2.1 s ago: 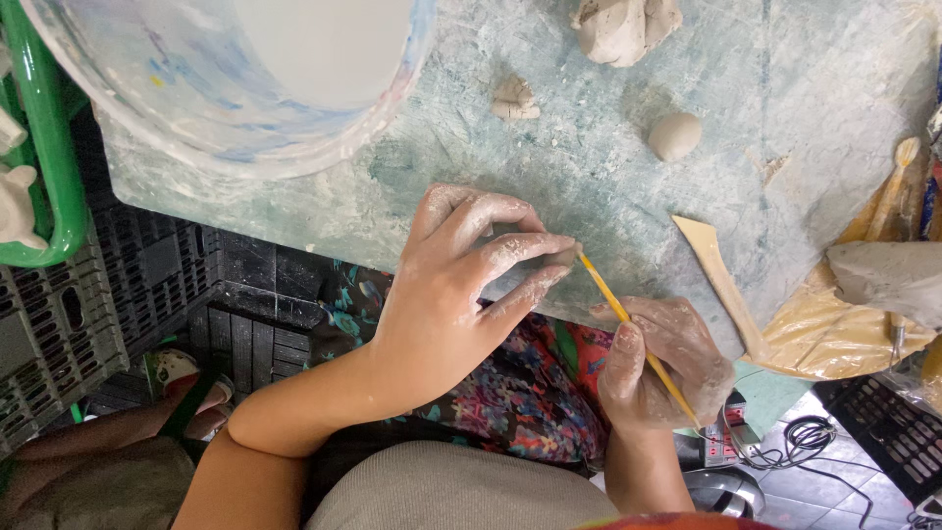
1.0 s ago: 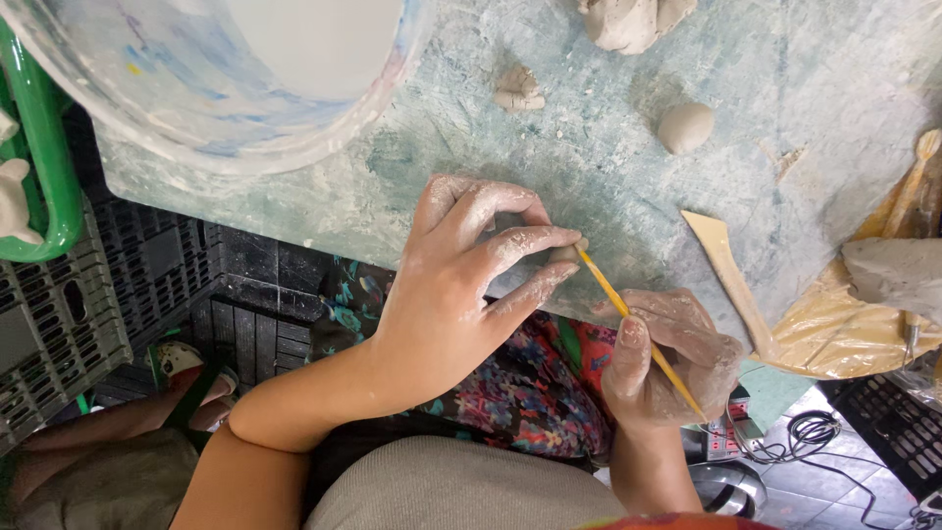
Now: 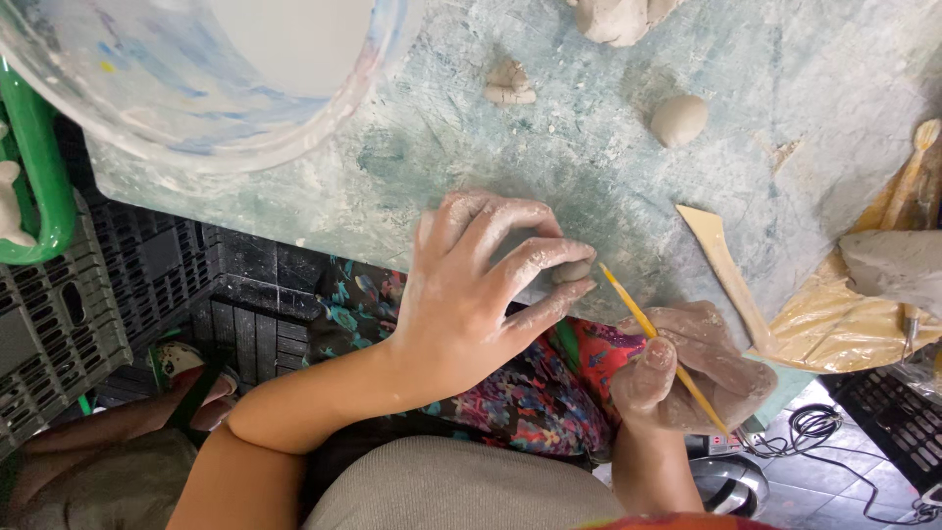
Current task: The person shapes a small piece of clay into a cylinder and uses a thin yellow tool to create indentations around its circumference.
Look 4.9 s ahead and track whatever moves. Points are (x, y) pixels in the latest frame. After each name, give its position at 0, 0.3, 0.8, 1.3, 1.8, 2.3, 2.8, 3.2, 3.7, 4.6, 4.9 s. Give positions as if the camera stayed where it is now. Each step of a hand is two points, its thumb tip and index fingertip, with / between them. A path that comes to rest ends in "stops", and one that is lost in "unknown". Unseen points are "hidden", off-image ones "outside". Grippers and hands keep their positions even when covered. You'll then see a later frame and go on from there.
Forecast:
thin yellow sculpting tool: (664, 347) (659, 353) (646, 349) (645, 348) (642, 347) (675, 357) (660, 352) (659, 353) (651, 357) (649, 351) (651, 349)
small grey clay cylinder: (571, 269) (577, 267) (577, 266) (576, 264) (578, 264) (592, 268) stops
left hand: (579, 289)/(581, 246) (581, 282)/(589, 250) (586, 280)/(590, 248) (584, 278)/(588, 247) (586, 277)/(590, 246) (585, 291)/(601, 235) (586, 287)/(607, 245) stops
right hand: (664, 336)/(676, 337) (653, 334)/(680, 338) (638, 327)/(643, 331) (641, 333)/(643, 336) (631, 321)/(627, 322) (673, 350)/(715, 354) (654, 327)/(683, 337) (651, 335)/(677, 337) (637, 332)/(639, 336) (637, 333)/(672, 335) (648, 335)/(681, 333)

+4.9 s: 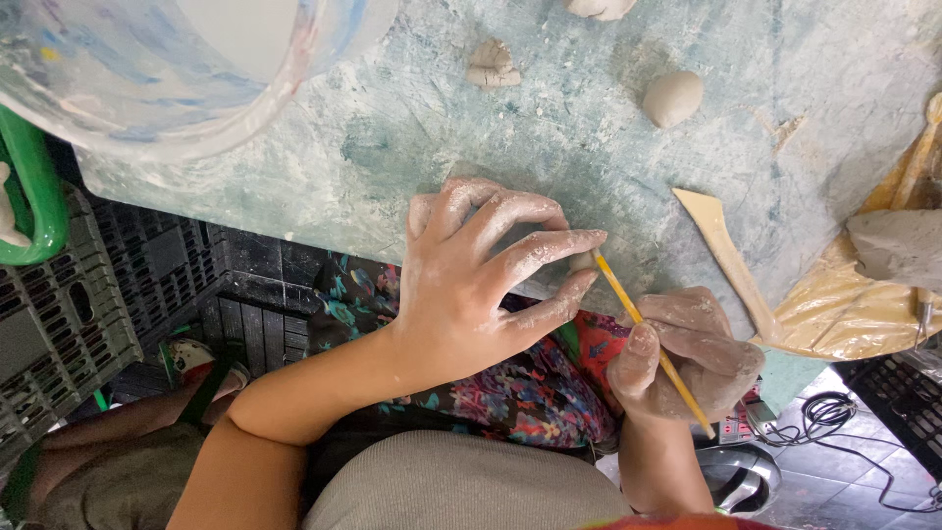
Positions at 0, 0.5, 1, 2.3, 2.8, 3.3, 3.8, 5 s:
thin yellow sculpting tool: (652, 343) (648, 342) (661, 342) (692, 357) (671, 354) (672, 353) (685, 364) (675, 359)
small grey clay cylinder: (581, 261) (583, 260) (585, 262) (597, 268) (601, 269) stops
left hand: (587, 275)/(596, 236) (588, 273)/(597, 234) (590, 276)/(599, 236) (593, 290)/(620, 236) (599, 286)/(620, 248) (602, 285)/(622, 250) (605, 285)/(629, 240) (613, 285)/(628, 235)
right hand: (648, 328)/(683, 326) (641, 324)/(661, 324) (654, 335)/(688, 326) (702, 345)/(761, 328) (657, 334)/(694, 335) (673, 329)/(715, 320) (685, 346)/(718, 342) (672, 343)/(716, 331)

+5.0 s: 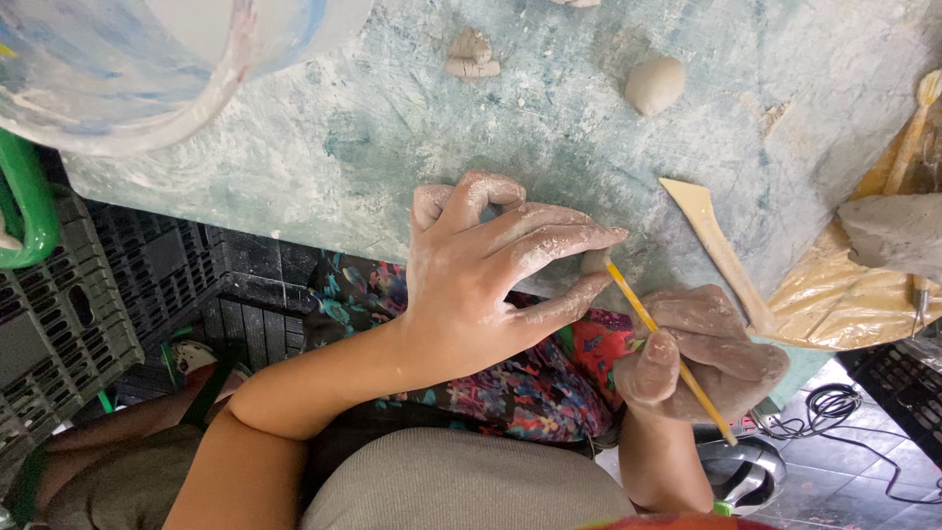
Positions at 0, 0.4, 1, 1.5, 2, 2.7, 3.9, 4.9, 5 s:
thin yellow sculpting tool: (670, 353) (711, 361) (771, 333) (735, 293) (735, 292) (744, 296) (696, 287) (688, 273) (688, 275)
small grey clay cylinder: (595, 262) (591, 268) (598, 283) (598, 294) (586, 281) (591, 293) (595, 315) (599, 300) (599, 298)
left hand: (604, 279)/(617, 228) (595, 283)/(616, 243) (574, 297)/(602, 230) (570, 307)/(569, 161) (566, 315)/(566, 185) (567, 305)/(550, 218) (573, 325)/(582, 291) (583, 317)/(570, 266) (583, 314)/(571, 265)
right hand: (666, 337)/(710, 324) (715, 353)/(777, 322) (766, 397)/(723, 334) (600, 304)/(679, 324) (594, 297)/(681, 319) (609, 299)/(692, 323) (639, 314)/(639, 294) (658, 309)/(641, 275) (642, 300)/(633, 275)

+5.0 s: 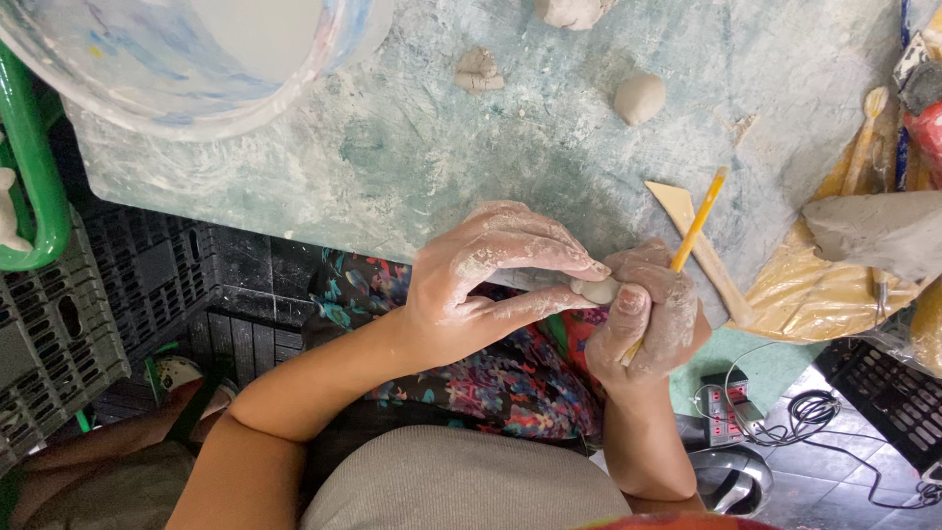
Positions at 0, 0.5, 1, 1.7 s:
thin yellow sculpting tool: (676, 268) (692, 278) (693, 278) (757, 317)
small grey clay cylinder: (595, 289) (601, 289) (609, 301) (564, 276)
left hand: (580, 302)/(571, 253) (574, 305)/(565, 243) (580, 310)/(582, 250) (544, 295)/(561, 257)
right hand: (634, 290)/(626, 269) (592, 304)/(637, 277) (604, 327)/(644, 285) (721, 395)/(722, 292)

